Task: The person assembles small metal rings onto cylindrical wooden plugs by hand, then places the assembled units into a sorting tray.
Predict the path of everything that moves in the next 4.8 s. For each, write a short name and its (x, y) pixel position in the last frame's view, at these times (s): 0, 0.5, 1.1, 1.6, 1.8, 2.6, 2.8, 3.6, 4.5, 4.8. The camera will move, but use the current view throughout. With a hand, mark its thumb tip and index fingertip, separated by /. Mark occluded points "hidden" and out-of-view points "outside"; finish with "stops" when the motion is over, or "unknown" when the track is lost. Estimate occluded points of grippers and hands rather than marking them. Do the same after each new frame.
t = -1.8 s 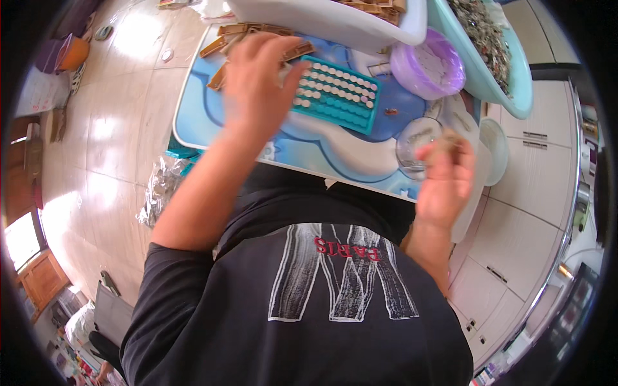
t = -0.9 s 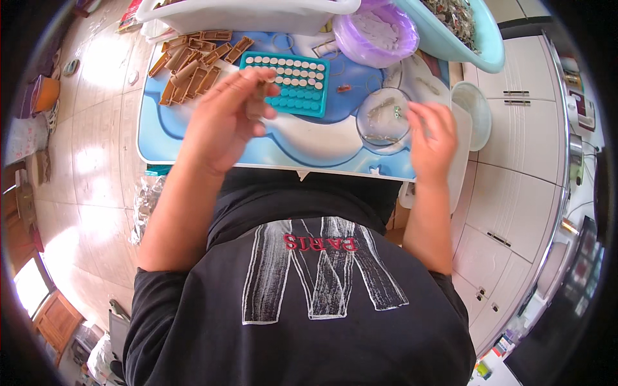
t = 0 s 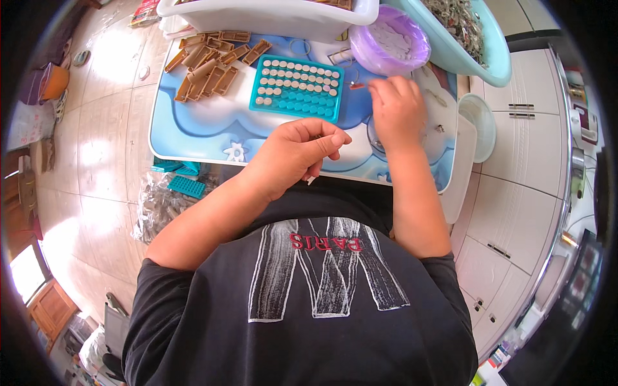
brown cork-shaped casing half: hidden hidden hidden hidden hidden hidden (286, 139) (303, 135) (297, 109) (294, 109)
LED wire bundle with switch board: hidden (329, 117) (316, 126) (293, 156) (285, 163) (315, 136) (325, 132) (304, 125) (295, 161) (310, 169)
LED wire bundle with switch board: (361, 138) (339, 156) (345, 142) (388, 113) stops
left hand: (341, 136)/(346, 140) (324, 102)/(330, 101) (316, 86)/(324, 84) (310, 101)/(319, 105) (314, 110)/(320, 115) (317, 138)/(316, 142) (299, 103)/(322, 120) (287, 97)/(317, 96) (293, 98)/(299, 85) (285, 93)/(293, 84)
right hand: (375, 91)/(375, 83) (334, 122)/(344, 119) (350, 154)/(353, 141) (396, 128)/(399, 113) (350, 121)/(351, 105) (325, 131)/(332, 127) (330, 122)/(338, 119) (314, 121)/(321, 116) (291, 141)/(314, 102) (310, 139)/(326, 108)

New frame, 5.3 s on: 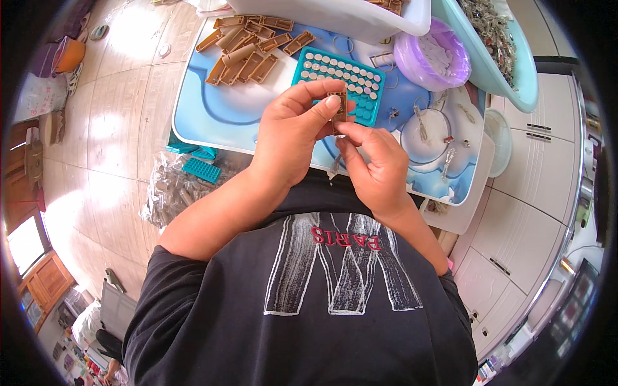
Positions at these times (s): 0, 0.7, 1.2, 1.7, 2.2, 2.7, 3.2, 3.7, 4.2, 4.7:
brown cork-shaped casing half: (338, 109) (327, 121) (328, 117) (332, 114) (332, 117) stops
LED wire bundle with switch board: (335, 166) (318, 158) (327, 153) stops
silver button battery: hidden (369, 91) (375, 89) (363, 102) (336, 108) (336, 106) (335, 106) (335, 105) hidden hidden
silver button battery: hidden hidden hidden hidden hidden (355, 88) (335, 104) (335, 102) hidden hidden
silver button battery: hidden hidden hidden hidden hidden hidden hidden (370, 83) (353, 98) (332, 106)
left hand: (334, 97)/(339, 84) (320, 102)/(330, 96) (323, 101)/(333, 96) stops
right hand: (343, 143)/(343, 129) (378, 99)/(381, 95) (377, 96)/(381, 94) (364, 106)/(373, 104) (342, 114)/(348, 112) (363, 91)/(366, 84) (344, 107)/(351, 104) (373, 94)/(375, 84) (356, 102)/(363, 98) (339, 109)/(346, 105)

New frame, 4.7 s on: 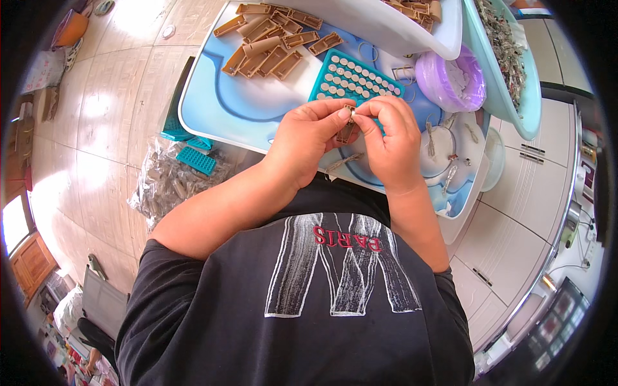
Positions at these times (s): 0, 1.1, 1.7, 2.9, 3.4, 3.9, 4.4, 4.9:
brown cork-shaped casing half: (346, 125) (334, 126) (364, 140) (380, 152) (394, 159) (374, 135) (374, 146) (382, 147)
brown cork-shaped casing cover: hidden (327, 65) (392, 155) (384, 144) (399, 157) (377, 134) (376, 145) (385, 147)
LED wire bundle with switch board: (343, 162) (332, 164) hidden hidden hidden (366, 179) hidden hidden
left hand: (344, 110)/(354, 107) (335, 104)/(347, 109) (369, 115)/(376, 121) (385, 140)/(393, 136) (389, 170)/(393, 115) (377, 126)/(384, 106) (376, 131)/(388, 114) (378, 130)/(391, 130)
right hand: (359, 117)/(367, 115) (315, 73)/(331, 53) (375, 167)/(394, 121) (361, 174)/(409, 101) (399, 161)/(397, 139) (382, 161)/(386, 153) (371, 158)/(384, 157) (377, 164)/(383, 163)

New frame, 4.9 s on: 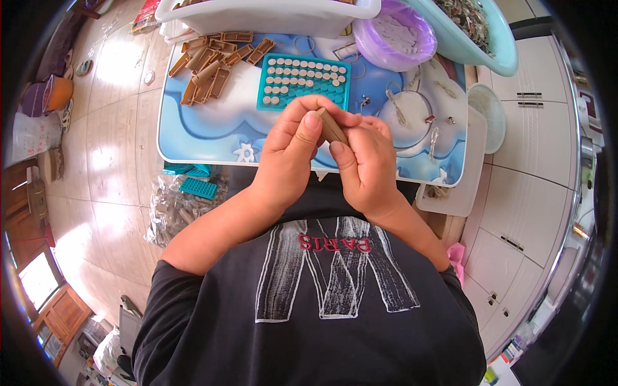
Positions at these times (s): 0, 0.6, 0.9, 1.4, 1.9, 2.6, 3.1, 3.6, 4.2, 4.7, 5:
brown cork-shaped casing half: (329, 127) (306, 125) (313, 133) (323, 136) (335, 141) (343, 146) (340, 144) (341, 146) (339, 148) (501, 155) hidden
brown cork-shaped casing cover: (332, 126) (308, 125) (315, 132) (324, 135) (336, 141) (344, 146) (341, 144) (342, 146) (340, 148) (501, 155) hidden
LED wire bundle with switch board: hidden hidden (308, 177) (308, 182) (323, 189) (330, 190) (329, 190) (326, 189) (312, 187) (482, 127) hidden
small white plastic tab: hidden hidden hidden (395, 23) (351, 127) (355, 131) (350, 132) hidden hidden hidden hidden
left hand: (312, 112)/(333, 108) (295, 102)/(318, 103) (306, 106)/(332, 104) (314, 114)/(333, 111) (327, 119)/(348, 121) (334, 121)/(358, 123) (337, 118)/(347, 144) (334, 126)/(357, 130) (333, 122)/(352, 137) (264, 42)/(255, 36) (266, 45)/(257, 38)
right hand: (331, 145)/(341, 144) (362, 113)/(366, 106) (402, 28)/(402, 24) (395, 27)/(396, 24) (373, 119)/(374, 112) (356, 135)/(362, 128) (354, 135)/(359, 128) (352, 133)/(358, 131) (347, 142)/(351, 127) (509, 163)/(505, 160) (467, 172)/(469, 172)

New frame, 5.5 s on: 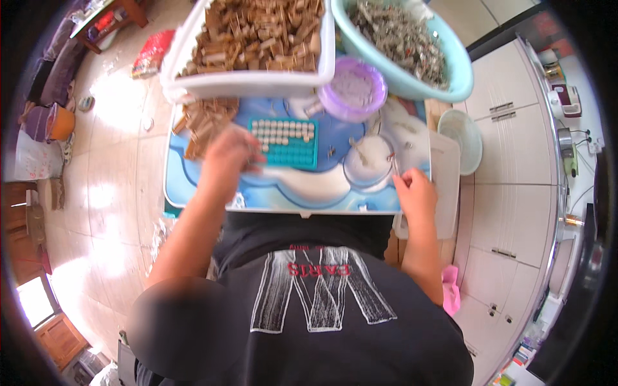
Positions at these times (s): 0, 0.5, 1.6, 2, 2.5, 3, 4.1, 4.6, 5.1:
brown cork-shaped casing half: hidden hidden hidden hidden hidden hidden (286, 171) (276, 148) (275, 148)
LED wire bundle with red switch board: (395, 166) (353, 193) (299, 200) (299, 162) (296, 175) (287, 186) (278, 150) (272, 160) (267, 168)
left hand: (247, 146)/(252, 139) (327, 181)/(335, 188) (279, 177)/(295, 178) (286, 162)/(299, 163) (293, 158)/(303, 165) (291, 159)/(300, 167) (280, 149)/(301, 143) (270, 131)/(287, 130) (271, 129)/(290, 128)
right hand: (397, 175)/(408, 179) (358, 195)/(363, 190) (309, 200)/(311, 197) (309, 210)/(311, 205) (312, 156)/(309, 151) (310, 153)/(314, 155) (293, 156)/(299, 152) (285, 174)/(295, 155) (283, 180)/(293, 165)

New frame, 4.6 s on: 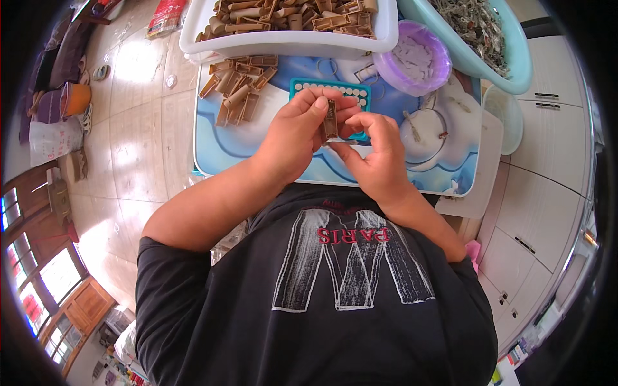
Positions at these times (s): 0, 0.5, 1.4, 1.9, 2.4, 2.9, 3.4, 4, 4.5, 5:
brown cork-shaped casing half: (330, 119) (331, 120) (331, 126) (330, 129) (337, 147) (337, 154) (326, 145) stops
LED wire bundle with red switch board: (332, 143) (327, 154) (329, 163) (327, 160) (335, 177) (326, 187) (334, 177) stops
silver button battery: hidden hidden hidden hidden hidden (356, 106) (356, 103) (323, 134) (325, 131) hidden
silver button battery: hidden hidden hidden hidden hidden hidden hidden hidden (336, 110) (325, 133)
left hand: (322, 97)/(340, 96) (324, 95)/(345, 94) (320, 105)/(337, 99) (322, 109)/(337, 105) (333, 125)/(340, 109) (338, 145)/(348, 143) (319, 134)/(331, 131) stops
right hand: (336, 146)/(350, 127) (333, 152)/(347, 138) (334, 155)/(337, 131) (333, 156)/(334, 142) (348, 139)/(350, 130) (350, 145)/(354, 142) (362, 109)/(363, 103) (334, 140)/(337, 134) (342, 113)/(344, 108) (334, 136)/(338, 132)

